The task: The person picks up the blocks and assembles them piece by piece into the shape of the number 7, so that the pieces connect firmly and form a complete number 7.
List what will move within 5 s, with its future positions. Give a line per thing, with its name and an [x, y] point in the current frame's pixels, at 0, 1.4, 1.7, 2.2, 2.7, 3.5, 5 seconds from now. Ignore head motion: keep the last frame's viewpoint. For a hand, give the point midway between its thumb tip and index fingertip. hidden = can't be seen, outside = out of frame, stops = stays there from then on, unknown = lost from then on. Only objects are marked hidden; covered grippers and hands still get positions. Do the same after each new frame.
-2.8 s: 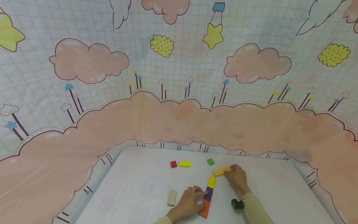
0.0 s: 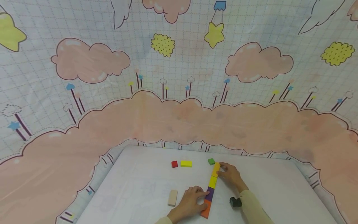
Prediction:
purple block: [210, 194] [210, 196] [210, 198] [209, 200] stops
orange block: [206, 210] [206, 211] [206, 213] stops
left hand: [206, 200] [205, 201] [205, 203] [206, 206] [206, 207] [205, 208] [208, 195]

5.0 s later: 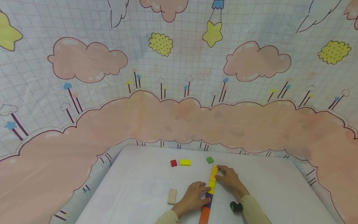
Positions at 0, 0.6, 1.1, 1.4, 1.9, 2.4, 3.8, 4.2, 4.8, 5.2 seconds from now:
right hand: [212, 171] [214, 165] [212, 161] [212, 160] [210, 159] [208, 158] [210, 160] [210, 158] [213, 159] [214, 161]

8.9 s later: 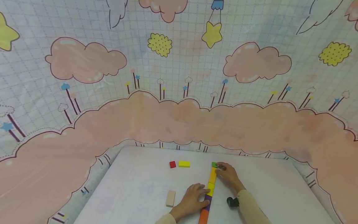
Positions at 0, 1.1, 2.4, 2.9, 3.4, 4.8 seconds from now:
plain wooden block: [171, 198] [171, 198] hidden [170, 195] [170, 196] [175, 186]

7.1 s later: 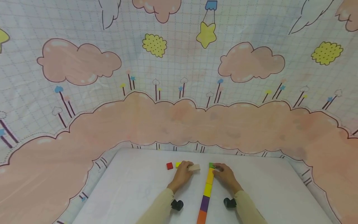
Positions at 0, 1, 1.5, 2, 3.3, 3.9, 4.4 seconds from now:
plain wooden block: [194, 168] [201, 165] [203, 164] stops
left hand: [189, 168] [196, 165] stops

